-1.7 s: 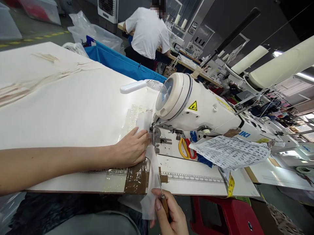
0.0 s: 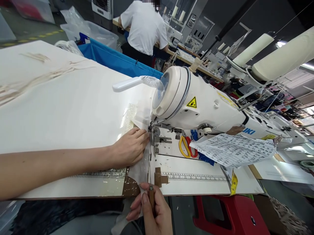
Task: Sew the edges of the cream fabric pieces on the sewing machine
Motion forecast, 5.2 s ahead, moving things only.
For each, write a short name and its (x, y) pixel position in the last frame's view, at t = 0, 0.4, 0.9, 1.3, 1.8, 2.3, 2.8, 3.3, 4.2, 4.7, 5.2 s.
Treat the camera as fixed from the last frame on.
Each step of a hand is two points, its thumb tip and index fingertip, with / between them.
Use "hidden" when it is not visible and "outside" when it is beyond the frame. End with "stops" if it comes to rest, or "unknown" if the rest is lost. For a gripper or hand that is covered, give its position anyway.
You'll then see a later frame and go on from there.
wooden-handled awl: (151, 191) (154, 182) (157, 191) (156, 169) (155, 151) (155, 150) (153, 148) (153, 149) hidden hidden (158, 196)
sheer cream fabric piece: (140, 170) (144, 165) (146, 163) (136, 169) (145, 158) (145, 155) (144, 153) (144, 150) (149, 163) (150, 176) (145, 187)
left hand: (144, 150)/(148, 141) (143, 150)/(149, 141) (144, 140)/(148, 137) (144, 131)/(146, 134) (147, 131)/(145, 134) (148, 132)/(147, 133) (148, 132)/(146, 133) (149, 130)/(144, 132) (138, 143)/(150, 140) (140, 141)/(150, 139) (140, 138)/(150, 137)
right hand: (147, 189)/(139, 185) (149, 181)/(142, 176) (149, 187)/(142, 181) unknown

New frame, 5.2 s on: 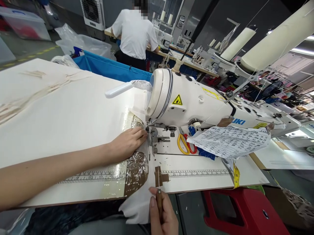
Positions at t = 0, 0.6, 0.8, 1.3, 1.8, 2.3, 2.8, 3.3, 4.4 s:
wooden-handled awl: (159, 195) (158, 171) (158, 168) (155, 160) (154, 158) (129, 167) (152, 149) stops
sheer cream fabric piece: (146, 187) (143, 179) (142, 176) (141, 170) (139, 167) (124, 175) (138, 153) stops
left hand: (138, 140)/(147, 139) (141, 138)/(148, 137) (140, 140)/(147, 142) (139, 140)/(147, 141) (139, 140)/(145, 137) (145, 135)/(145, 139) (144, 130)/(143, 134) stops
right hand: (151, 196)/(147, 191) (154, 176)/(150, 169) (154, 171)/(150, 165) (153, 162)/(149, 157) (152, 161)/(148, 156) (133, 172)/(126, 161) (155, 153)/(151, 146) stops

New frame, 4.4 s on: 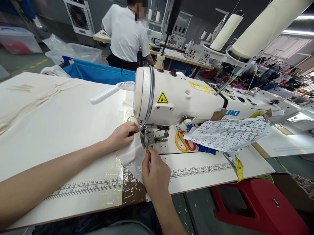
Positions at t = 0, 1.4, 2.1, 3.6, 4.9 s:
wooden-handled awl: (147, 149) (152, 195) (152, 184) (146, 163) (167, 184)
sheer cream fabric piece: (133, 156) (136, 178) (138, 179) (135, 163) (134, 133)
left hand: (138, 133)/(139, 136) (138, 146)/(143, 141) (138, 152)/(144, 141) (135, 144)/(142, 138) (141, 160)/(145, 149)
right hand: (151, 154)/(147, 147) (152, 202)/(146, 192) (152, 191)/(149, 177) (145, 166)/(141, 160) (162, 188)/(161, 180)

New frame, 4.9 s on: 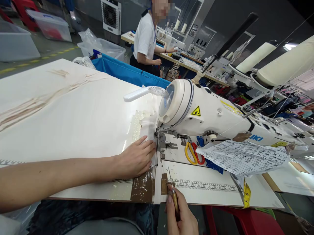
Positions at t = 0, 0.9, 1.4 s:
wooden-handled awl: (174, 191) (171, 184) (153, 165)
sheer cream fabric piece: (149, 134) (147, 129) (147, 125)
left hand: (152, 161)/(156, 151) (153, 158)/(156, 147) (150, 152)/(154, 145)
right hand: (170, 194)/(167, 186) (168, 186)/(170, 174) (152, 163)/(149, 155)

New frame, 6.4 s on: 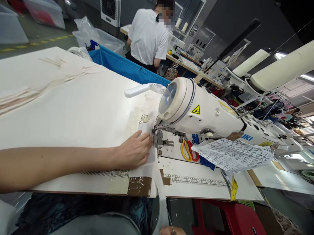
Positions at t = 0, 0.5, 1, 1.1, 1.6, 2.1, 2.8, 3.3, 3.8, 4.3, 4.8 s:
wooden-handled awl: hidden hidden (164, 195) (163, 192) (157, 194) (155, 191) (155, 183) (158, 174) (157, 161) (157, 152) (156, 149)
sheer cream fabric piece: (155, 172) (155, 168) (155, 168) (155, 167) (144, 175) (143, 172) (145, 167) (149, 160) (140, 172) (150, 155) (149, 153)
left hand: (150, 154)/(152, 147) (149, 153)/(151, 146) (150, 152)/(151, 144) (150, 150)/(151, 143) (147, 147)/(151, 140) (148, 144)/(153, 136) (148, 150)/(152, 144) (148, 144)/(152, 140) (150, 133)/(150, 136) (153, 133)/(149, 137) (153, 131)/(149, 134)

